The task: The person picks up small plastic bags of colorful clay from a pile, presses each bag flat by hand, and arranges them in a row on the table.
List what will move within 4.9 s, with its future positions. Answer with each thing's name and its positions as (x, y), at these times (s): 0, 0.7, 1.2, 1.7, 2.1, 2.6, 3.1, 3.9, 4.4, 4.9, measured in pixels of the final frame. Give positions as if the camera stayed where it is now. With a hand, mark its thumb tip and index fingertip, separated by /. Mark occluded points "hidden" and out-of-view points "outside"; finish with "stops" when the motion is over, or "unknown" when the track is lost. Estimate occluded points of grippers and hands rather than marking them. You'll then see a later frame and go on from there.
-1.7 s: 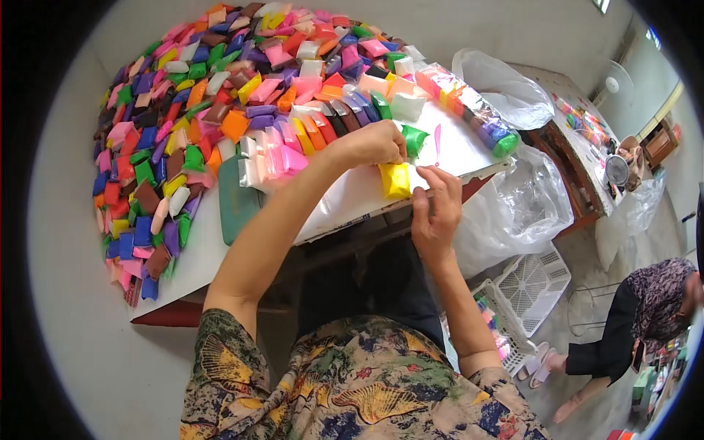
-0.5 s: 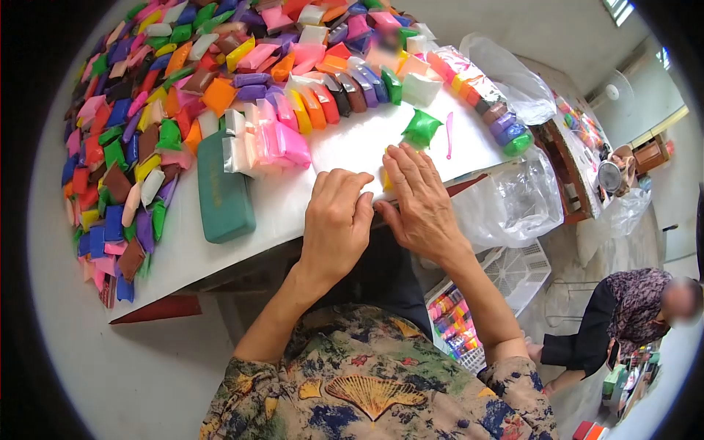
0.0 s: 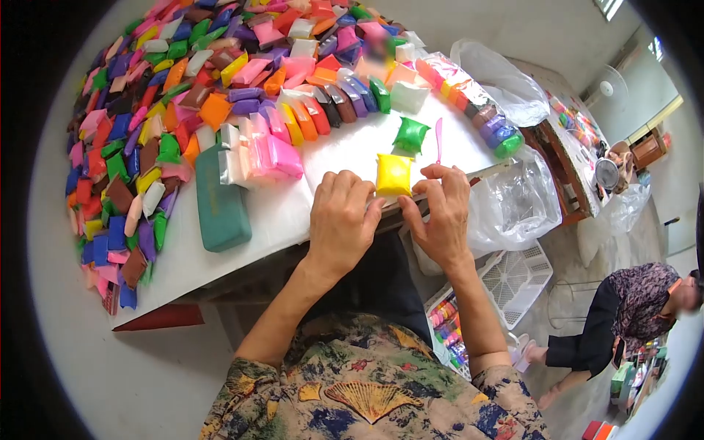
yellow clay bag: (394, 175) (396, 175) (371, 179) (328, 150) (296, 147) stops
left hand: (376, 201)/(370, 190) (374, 202)/(376, 195) (371, 202)/(349, 176) (336, 219)/(312, 192) (304, 251)/(298, 233) (262, 259)/(256, 237) unknown
right hand: (404, 199)/(421, 187) (409, 201)/(414, 197) (398, 207)/(403, 189) (330, 177)/(331, 139) (305, 164)/(302, 132) (318, 167)/(318, 138) unknown

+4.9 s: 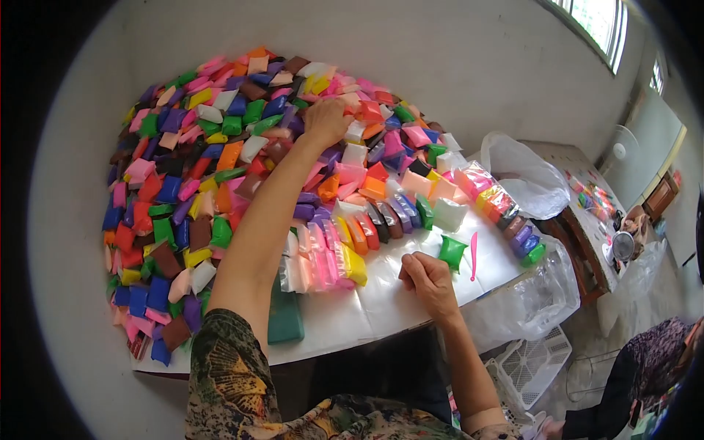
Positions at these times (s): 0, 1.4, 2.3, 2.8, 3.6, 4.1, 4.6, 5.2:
red clay bag: (371, 111) (400, 295) (413, 311) (421, 319) (411, 314) (414, 315) (287, 232) (275, 150)
left hand: (348, 117)/(345, 108) (408, 308)/(407, 288) (405, 323)/(414, 317) (421, 339)/(419, 316) (410, 324)/(406, 306) (413, 328)/(409, 303) (282, 250)/(271, 220) (272, 157)/(264, 143)
right hand: (403, 255)/(402, 277) (420, 292)/(423, 286) (439, 322)/(433, 325) (447, 317)/(440, 324) (414, 322)/(422, 310) (418, 316)/(423, 309) (428, 284)/(425, 287) (419, 286)/(421, 288)

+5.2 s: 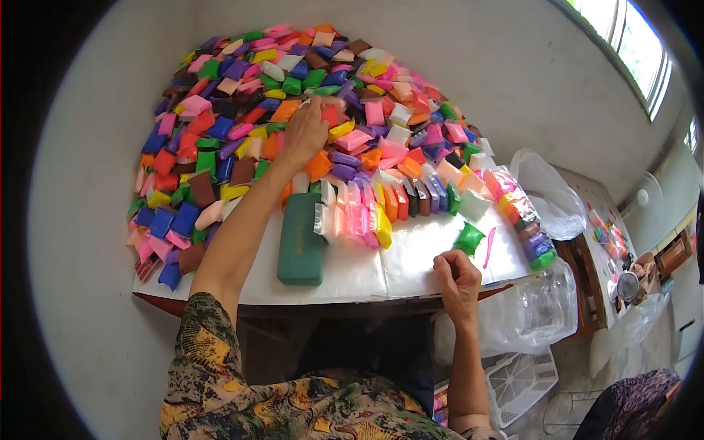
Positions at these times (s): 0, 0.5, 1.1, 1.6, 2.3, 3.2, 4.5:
red clay bag: (331, 113) (328, 128) stops
orange clay bag: (318, 166) (318, 166) (318, 166) (318, 166) (326, 142) (426, 264) (437, 264)
left hand: (327, 120)/(322, 106) (318, 129)/(317, 114) (296, 198)/(296, 185) (291, 170)/(302, 149) (327, 165)/(332, 136) (401, 272)/(411, 260) (424, 281)/(421, 280)
right hand: (438, 258)/(439, 262) (439, 259)/(440, 263) (437, 259)/(439, 261) (420, 256)/(424, 262) (423, 256)/(426, 261) (412, 282)/(430, 247) (447, 286)/(453, 284)

